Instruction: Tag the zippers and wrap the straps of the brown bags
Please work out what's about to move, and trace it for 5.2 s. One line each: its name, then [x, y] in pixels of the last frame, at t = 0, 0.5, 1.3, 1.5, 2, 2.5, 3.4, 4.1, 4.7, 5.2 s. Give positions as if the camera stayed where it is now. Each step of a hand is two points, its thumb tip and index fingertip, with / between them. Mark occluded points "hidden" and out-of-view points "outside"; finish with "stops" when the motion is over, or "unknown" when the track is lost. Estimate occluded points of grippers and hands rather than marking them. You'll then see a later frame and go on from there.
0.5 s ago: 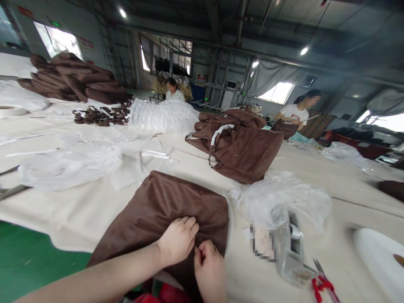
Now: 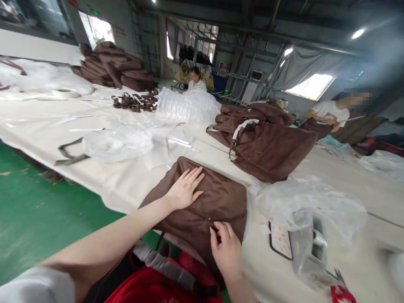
brown shoulder bag: [205, 205] [203, 205] [200, 211] [195, 211] [200, 200] [204, 190] [206, 196] [206, 196] [206, 196] [202, 198]
long white wrapping strip: hidden hidden hidden hidden hidden hidden [205, 217] [176, 234] [178, 247] [51, 299]
second white wrapping strip: hidden hidden hidden hidden hidden hidden [226, 225] [258, 210] hidden hidden
left hand: [203, 192]/[206, 176] [200, 193]/[204, 176] [150, 203]/[149, 203] [161, 197]/[160, 190] unknown
right hand: [215, 230]/[214, 227] [213, 224]/[211, 226] [235, 236]/[244, 231] [236, 228]/[238, 221] [256, 228]/[251, 226] [296, 226]/[296, 224] [215, 263]/[214, 271] [256, 244]/[259, 241] [174, 244]/[172, 246] [140, 230]/[144, 234]

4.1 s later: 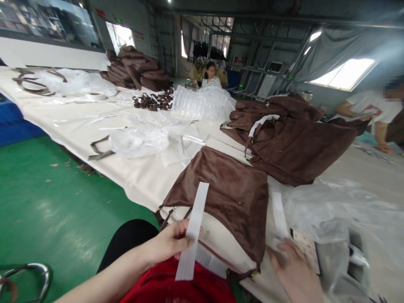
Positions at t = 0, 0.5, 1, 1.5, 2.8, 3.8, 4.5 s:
brown shoulder bag: [224, 198] [224, 198] [219, 198] [205, 197] [213, 195] [227, 201] [227, 199]
long white wrapping strip: [193, 231] [195, 245] [87, 278] [79, 294] [135, 250] [129, 270] [165, 219]
left hand: [199, 241]/[202, 237] [188, 243]/[187, 245] [126, 223]/[115, 234] [116, 260]/[116, 270] [136, 250]/[131, 261] [163, 221]/[154, 237] [166, 217]/[163, 226]
right hand: [276, 252]/[280, 248] [191, 242]/[188, 243] [159, 224]/[163, 227] [158, 225]/[160, 223] [147, 235]/[148, 235] [172, 223]/[176, 210] [170, 218]/[174, 208]

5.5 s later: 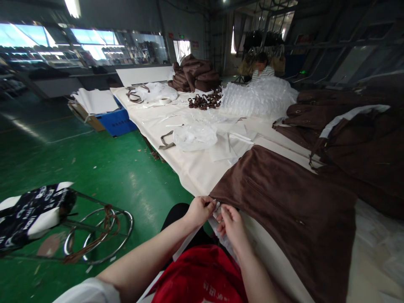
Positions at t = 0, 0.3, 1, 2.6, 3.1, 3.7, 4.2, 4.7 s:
brown shoulder bag: [290, 212] [291, 213] [288, 209] hidden hidden [283, 209] [281, 205] [281, 206]
long white wrapping strip: [188, 241] [213, 210] [212, 207] hidden hidden [178, 247] [177, 245] [174, 251]
left hand: [216, 201]/[214, 212] [215, 203]/[214, 211] [213, 212]/[214, 212] unknown
right hand: [220, 207]/[219, 208] [216, 207]/[215, 211] [216, 204]/[216, 213] outside outside [252, 231]/[247, 235] [211, 212]/[213, 221] [210, 219]/[208, 224]

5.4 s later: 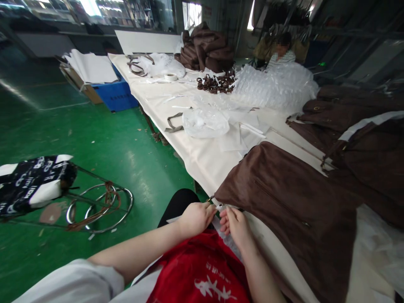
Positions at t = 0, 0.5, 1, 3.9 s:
brown shoulder bag: [294, 210] [295, 212] [291, 214] [262, 190]
long white wrapping strip: [218, 209] [218, 209] [179, 244] [214, 235]
left hand: [216, 213]/[215, 215] [212, 215]/[216, 211] [219, 210]/[213, 216] [248, 228]/[240, 222]
right hand: [225, 207]/[220, 217] [216, 211]/[215, 219] [218, 213]/[213, 219] [208, 280]/[213, 285]

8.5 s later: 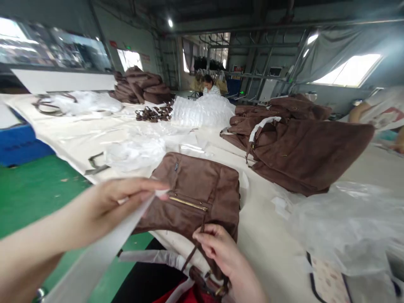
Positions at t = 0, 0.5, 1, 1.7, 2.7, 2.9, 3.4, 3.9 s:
long white wrapping strip: hidden [108, 301] [150, 258] [139, 272] [157, 242] [171, 230] [152, 256] [154, 259]
right hand: [196, 237]/[194, 239] [179, 216]/[176, 220] [190, 210]/[188, 212] [188, 212]/[186, 214] [183, 216]/[180, 219] [179, 219]/[177, 228] [184, 216]/[182, 233] [201, 217]/[194, 218]

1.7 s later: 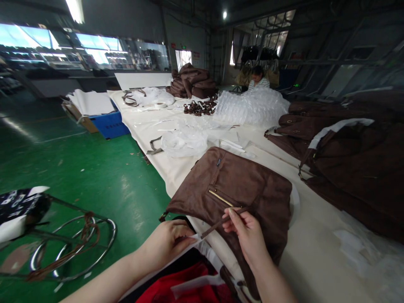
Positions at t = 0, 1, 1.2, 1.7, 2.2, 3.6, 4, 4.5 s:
brown shoulder bag: [237, 198] [235, 198] [235, 199] [234, 198] [234, 196] [228, 191] stops
long white wrapping strip: [183, 250] [199, 229] [212, 224] [194, 241] [196, 245] [239, 215] [238, 212] [234, 211]
left hand: [194, 238]/[196, 244] [204, 225]/[206, 231] [214, 222]/[215, 227] [222, 221]/[217, 231] [231, 222]/[220, 232] [235, 208]/[238, 215] [239, 216]/[233, 220] [241, 209]/[237, 217]
right hand: [231, 212]/[226, 213] [226, 215]/[220, 216] [221, 216]/[216, 223] [226, 214]/[220, 230] [243, 222]/[234, 219] [244, 214]/[243, 217] [246, 215]/[244, 221] [245, 218]/[241, 221]

